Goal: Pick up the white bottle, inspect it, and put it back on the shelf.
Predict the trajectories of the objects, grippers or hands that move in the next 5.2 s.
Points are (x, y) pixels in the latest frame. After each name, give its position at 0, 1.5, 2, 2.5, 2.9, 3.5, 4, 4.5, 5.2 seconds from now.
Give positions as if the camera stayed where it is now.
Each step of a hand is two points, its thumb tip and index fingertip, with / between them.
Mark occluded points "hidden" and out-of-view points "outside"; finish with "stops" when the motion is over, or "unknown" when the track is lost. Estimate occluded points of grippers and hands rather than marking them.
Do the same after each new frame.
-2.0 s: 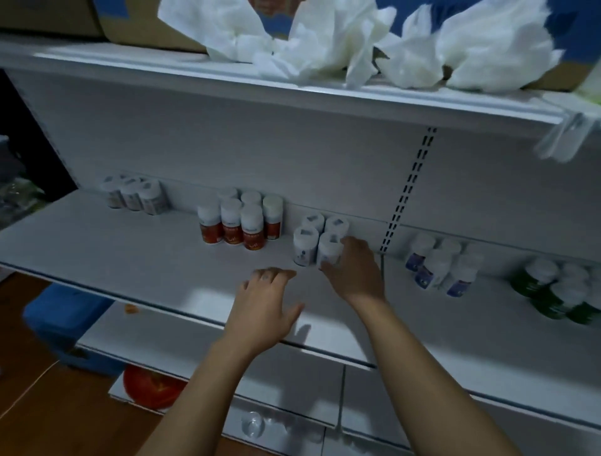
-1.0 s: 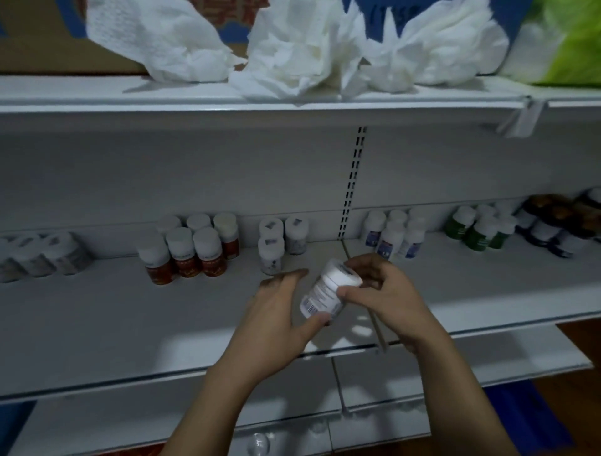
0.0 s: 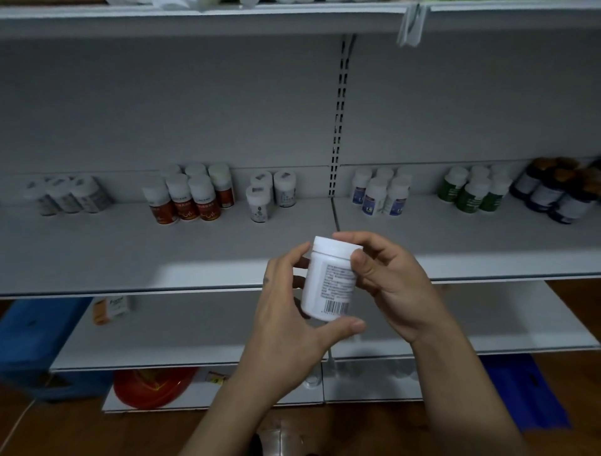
white pill bottle with cap sticker: (331, 278) (322, 246) (334, 248) (329, 243) (330, 244) (331, 249) (335, 247) (327, 249) (329, 256)
left hand: (366, 329)/(325, 249) (330, 285)/(306, 236) (358, 299)/(327, 236) (336, 285)/(317, 235) (342, 277)/(328, 233) (349, 278)/(318, 248) (346, 274)/(310, 233) (343, 267)/(304, 230) (330, 286)/(315, 249)
right hand: (349, 252)/(332, 238) (351, 233)/(327, 213) (354, 242)/(335, 216) (352, 231)/(331, 210) (344, 238)/(328, 208) (350, 233)/(332, 215) (360, 230)/(333, 231) (347, 237)/(325, 231) (342, 279)/(333, 239)

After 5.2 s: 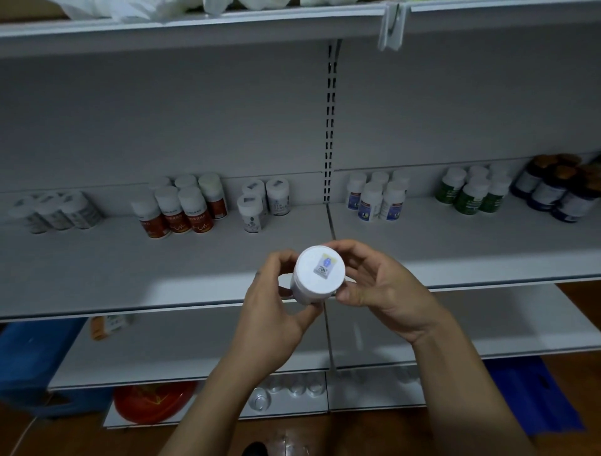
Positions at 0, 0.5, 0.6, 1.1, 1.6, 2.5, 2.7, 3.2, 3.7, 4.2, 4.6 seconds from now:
white pill bottle with cap sticker: (317, 275) (314, 267) (313, 266) (284, 274) (274, 224) hidden hidden (256, 203) stops
white pill bottle with cap sticker: (251, 213) (251, 213) (251, 213) (251, 213) (251, 213) (251, 213) (247, 214) (212, 235) (215, 245) (223, 251) (213, 243)
left hand: (322, 303)/(305, 265) (329, 298)/(302, 261) (327, 291)/(300, 260) (301, 299)/(281, 265) (248, 263)/(237, 237) (210, 252)/(207, 232) (204, 251)/(202, 232) (198, 253)/(194, 218) (215, 279)/(189, 226) (226, 289)/(186, 233) (202, 268)/(180, 233)
right hand: (334, 297)/(322, 253) (328, 252)/(312, 251) (330, 253)/(313, 251) (292, 278)/(292, 252) (271, 225)/(283, 206) (233, 214)/(253, 204) (237, 216)/(250, 204) (202, 228)/(209, 213) (211, 232)/(204, 215) (226, 235)/(217, 223) (218, 225)/(215, 220)

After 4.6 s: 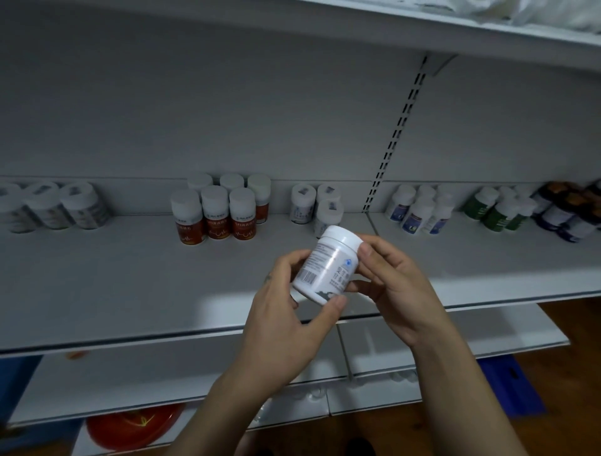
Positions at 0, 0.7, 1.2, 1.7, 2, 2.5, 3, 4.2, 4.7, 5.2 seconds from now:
white pill bottle with cap sticker: (328, 265) (312, 259) (303, 261) (305, 262) (310, 263) (316, 265) (317, 255) (308, 262) stops
left hand: (346, 300)/(322, 259) (328, 295)/(299, 244) (324, 296)/(290, 248) (325, 296)/(289, 254) (329, 299)/(292, 258) (335, 299)/(304, 256) (312, 270)/(304, 244) (328, 286)/(310, 250) (308, 288)/(295, 253) (326, 297)/(304, 250)
right hand: (357, 249)/(339, 240) (333, 243)/(324, 232) (322, 243)/(316, 233) (323, 242)/(314, 228) (332, 247)/(316, 231) (322, 248)/(315, 237) (331, 244)/(322, 223) (317, 260)/(316, 240) (315, 288)/(313, 238) (313, 260)/(311, 243)

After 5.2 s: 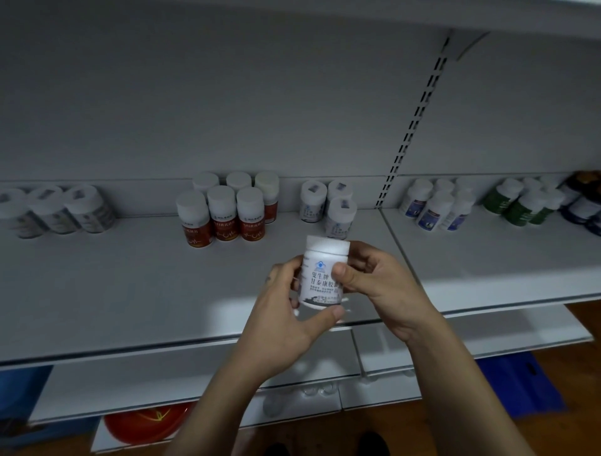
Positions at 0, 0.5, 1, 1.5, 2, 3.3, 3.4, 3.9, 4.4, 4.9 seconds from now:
white pill bottle with cap sticker: (323, 273) (319, 266) (313, 271) (310, 228) (309, 222) stops
white pill bottle with cap sticker: (340, 190) (340, 190) (340, 190) (340, 190) hidden (383, 210) (397, 212) (489, 217) (516, 233) (518, 241)
left hand: (342, 307)/(318, 257) (328, 292)/(308, 254) (322, 297)/(308, 259) (298, 269)/(286, 237) (297, 259)/(286, 230) (373, 239)/(352, 213) (391, 241)/(367, 210) (494, 243)/(458, 219) (534, 258)/(479, 228) (526, 267)/(492, 236)
right hand: (328, 268)/(324, 249) (324, 266)/(323, 244) (313, 268)/(318, 240) (305, 225)/(310, 199) (303, 218)/(316, 194) (391, 217)/(371, 191) (405, 222)/(383, 193) (493, 206)/(472, 186) (506, 215)/(490, 204) (504, 222)/(480, 210)

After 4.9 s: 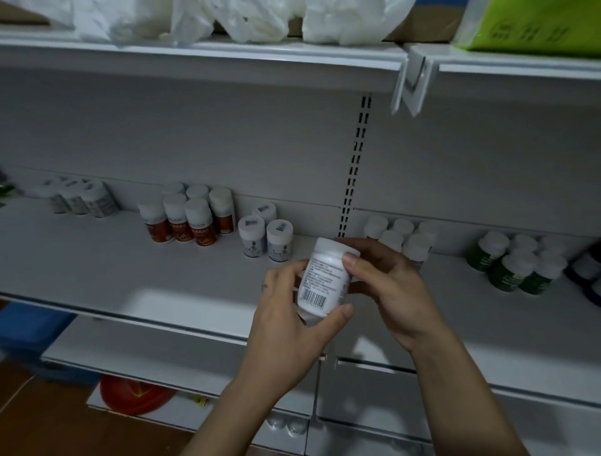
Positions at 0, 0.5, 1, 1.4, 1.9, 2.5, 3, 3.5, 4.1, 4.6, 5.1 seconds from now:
white pill bottle with cap sticker: (327, 277) (320, 285) (309, 284) (302, 270) (327, 280) (330, 273) (325, 276) (316, 267) (290, 284) (261, 263) (239, 263)
left hand: (354, 312)/(324, 271) (331, 310)/(310, 267) (337, 325)/(301, 271) (317, 303)/(291, 264) (348, 315)/(314, 271) (331, 296)/(319, 259) (354, 319)/(317, 261) (313, 289)/(303, 263) (305, 314)/(291, 270) (267, 285)/(258, 253) (249, 295)/(250, 256)
right hand: (337, 258)/(332, 244) (344, 259)/(326, 244) (329, 262)/(320, 248) (331, 256)/(318, 233) (352, 260)/(331, 235) (353, 263)/(338, 228) (343, 267)/(334, 231) (332, 264)/(325, 239) (281, 316)/(292, 263) (271, 253)/(277, 251) (259, 247)/(255, 261)

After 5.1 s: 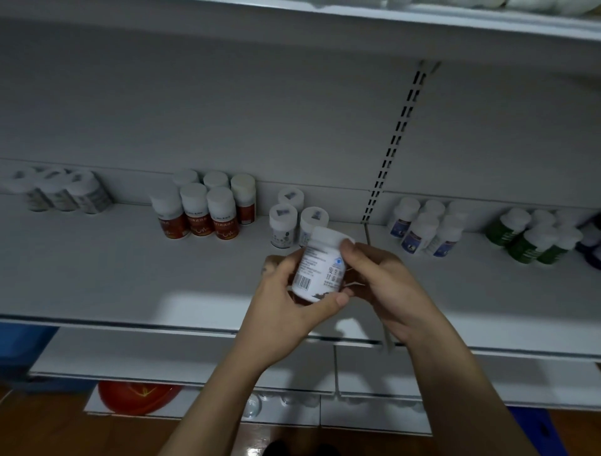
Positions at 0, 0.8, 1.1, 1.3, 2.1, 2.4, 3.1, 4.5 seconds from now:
white pill bottle with cap sticker: (322, 265) (298, 271) (300, 265) (306, 258) (333, 211) (321, 204) (316, 202) (316, 202)
left hand: (347, 300)/(327, 254) (307, 299)/(291, 257) (304, 291)/(296, 255) (308, 283)/(301, 248) (283, 262)/(269, 228) (277, 259)/(265, 229) (270, 258)/(256, 229) (278, 246)/(263, 210)
right hand: (343, 246)/(325, 258) (309, 258)/(307, 242) (302, 256)/(309, 239) (306, 249)/(315, 240) (324, 208)/(336, 208) (318, 205)/(328, 205) (307, 186)/(319, 200) (295, 175)/(306, 173)

